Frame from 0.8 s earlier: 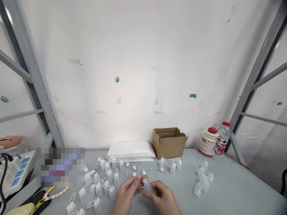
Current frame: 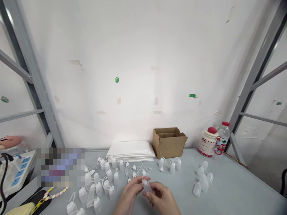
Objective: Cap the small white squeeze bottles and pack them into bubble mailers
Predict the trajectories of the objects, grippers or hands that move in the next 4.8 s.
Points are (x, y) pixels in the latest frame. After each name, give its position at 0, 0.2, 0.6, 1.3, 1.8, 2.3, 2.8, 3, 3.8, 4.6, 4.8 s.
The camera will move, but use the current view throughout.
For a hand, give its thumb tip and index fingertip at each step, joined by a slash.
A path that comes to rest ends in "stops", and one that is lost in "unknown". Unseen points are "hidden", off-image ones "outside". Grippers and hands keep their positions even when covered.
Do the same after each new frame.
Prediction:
small white squeeze bottle: (148, 188) (148, 187) (147, 190) (148, 191) (148, 191) (147, 191) (149, 193) (149, 194) (149, 187) (149, 191) (147, 188)
thin white tether strap: (144, 177) (144, 178) (144, 177) (139, 178) (139, 178) (140, 175) (143, 175) (143, 176) (139, 176) (147, 175) (139, 172)
left hand: (143, 183)/(148, 180) (143, 184)/(147, 179) (148, 187)/(153, 188) (144, 183)/(151, 178) (144, 187)/(149, 184) (143, 183)/(150, 183) (144, 183)/(153, 183) (144, 185)/(152, 184) (142, 179)/(147, 178) (152, 191)/(156, 185) (146, 183)/(148, 177)
right hand: (144, 192)/(143, 189) (144, 192)/(144, 191) (146, 194)/(144, 204) (144, 194)/(147, 195) (143, 194)/(145, 196) (147, 191)/(145, 200) (149, 189)/(143, 199) (150, 192)/(144, 201) (145, 193)/(145, 190) (145, 201)/(143, 201) (147, 194)/(147, 189)

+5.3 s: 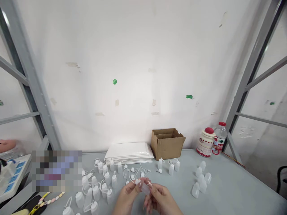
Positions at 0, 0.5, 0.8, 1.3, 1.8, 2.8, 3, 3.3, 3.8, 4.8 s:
small white squeeze bottle: (145, 189) (133, 183) (136, 186) (141, 186) (146, 189) (144, 189) (143, 189) (143, 190) (143, 190) (142, 184)
thin white tether strap: (136, 179) hidden hidden hidden hidden hidden hidden hidden hidden (147, 173)
white nozzle cap: (160, 171) (157, 172) (156, 173) (153, 175) (146, 183) (147, 187) hidden hidden hidden (144, 180)
left hand: (141, 180)/(146, 179) (134, 172)/(129, 167) (137, 175)/(129, 175) (144, 183)/(134, 183) (148, 195)/(139, 191) (141, 192)/(145, 187) (138, 189)/(144, 186) (138, 189)/(145, 185) (138, 189)/(145, 184) (142, 188)/(143, 178)
right hand: (150, 181)/(146, 194) (162, 175)/(156, 172) (166, 178)/(159, 175) (153, 175)/(150, 175) (146, 185)/(144, 183) (147, 187)/(151, 191) (147, 188)/(147, 190) (149, 189)/(149, 195) (150, 189)/(148, 195) (158, 167)/(150, 173)

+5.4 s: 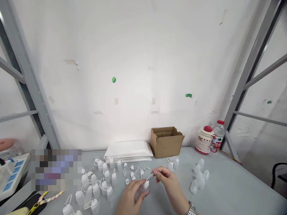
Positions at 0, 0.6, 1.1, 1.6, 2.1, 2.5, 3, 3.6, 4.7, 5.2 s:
small white squeeze bottle: (145, 187) (148, 192) (148, 191) (148, 191) (148, 192) (148, 191) (147, 192) (144, 184) (159, 160) (162, 161)
thin white tether strap: (150, 176) (148, 178) (148, 177) (148, 177) (147, 178) (147, 178) (146, 180) (147, 173) (160, 153) (161, 153)
white nozzle cap: (147, 183) (150, 187) (149, 186) (149, 186) (149, 187) (149, 186) (149, 187) (145, 180) (161, 157) (162, 157)
left hand: (147, 190)/(147, 182) (151, 193)/(153, 191) (151, 191)/(152, 191) (150, 191)/(151, 191) (150, 192)/(151, 192) (149, 191)/(151, 192) (150, 192)/(150, 192) (144, 184)/(147, 183) (140, 186)/(143, 182) (136, 184)/(140, 180)
right hand: (154, 171)/(153, 173) (153, 172)/(151, 178) (152, 174)/(151, 180) (152, 173)/(151, 179) (151, 174)/(151, 182) (151, 175)/(151, 183) (149, 177)/(150, 186) (151, 175)/(146, 169) (161, 152)/(161, 157) (162, 152)/(162, 157)

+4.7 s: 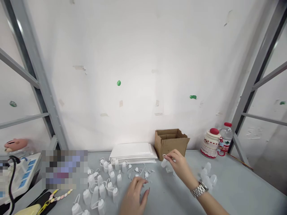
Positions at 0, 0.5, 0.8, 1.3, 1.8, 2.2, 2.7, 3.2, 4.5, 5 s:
small white squeeze bottle: (201, 192) (201, 192) (201, 192) (196, 190) (169, 192) (151, 182) (149, 188) (150, 188) stops
thin white tether strap: hidden hidden hidden hidden (140, 185) (136, 182) (138, 190) (141, 186) (141, 174) (142, 175)
left hand: (145, 189)/(148, 185) (141, 186)/(145, 182) (137, 191)/(136, 181) (132, 190)/(136, 187) (137, 180)/(138, 185) (141, 175)/(139, 171) (143, 179)/(144, 179) (145, 180)/(148, 177) (144, 182)/(150, 180) (144, 180)/(151, 179)
right hand: (165, 155)/(165, 160) (166, 155)/(167, 160) (188, 166)/(187, 165) (193, 193)/(190, 190) (176, 197)/(168, 189) (151, 184)/(149, 182) (149, 195)/(145, 189) (145, 195)/(146, 189) (149, 193)/(145, 194) (152, 188)/(148, 193)

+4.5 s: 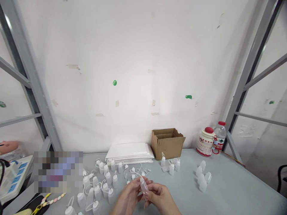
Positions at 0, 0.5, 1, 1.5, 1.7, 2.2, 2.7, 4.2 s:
thin white tether strap: (137, 174) (138, 174) (138, 175) (140, 172) (140, 173) (136, 175) (132, 178) hidden
left hand: (139, 182)/(146, 179) (140, 180)/(147, 179) (140, 180)/(148, 179) (139, 180)/(147, 177) (139, 180)/(147, 179) (140, 182)/(148, 176) (140, 179)/(146, 180) (135, 173)/(138, 175)
right hand: (144, 193)/(141, 194) (147, 188)/(144, 193) (149, 187)/(146, 194) (150, 188)/(144, 190) (148, 189)/(143, 193) (148, 189)/(144, 196) (147, 193)/(144, 193) (141, 198)/(143, 195)

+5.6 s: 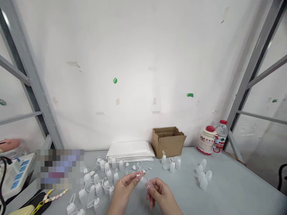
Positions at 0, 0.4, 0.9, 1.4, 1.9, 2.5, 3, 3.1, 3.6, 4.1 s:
thin white tether strap: (140, 170) (139, 179) (136, 191) (140, 185) (144, 179) (133, 175) (136, 174) (134, 178) stops
white nozzle cap: (139, 177) (140, 178) (140, 179) (141, 179) (139, 185) (140, 181) (141, 184) (139, 186) (140, 183) (139, 182)
left hand: (140, 176)/(142, 174) (139, 174)/(140, 173) (139, 174)/(140, 175) (142, 177)/(142, 176) (141, 180)/(143, 181) (140, 176)/(139, 172) (140, 175)/(139, 167) (135, 170)/(137, 165) stops
right hand: (148, 183)/(147, 189) (146, 187)/(146, 185) (145, 190)/(146, 183) (151, 181)/(148, 190) (145, 190)/(146, 191) (146, 186)/(147, 191) (150, 175)/(150, 194) (149, 176)/(150, 197) (151, 175)/(150, 193) (151, 177)/(149, 192)

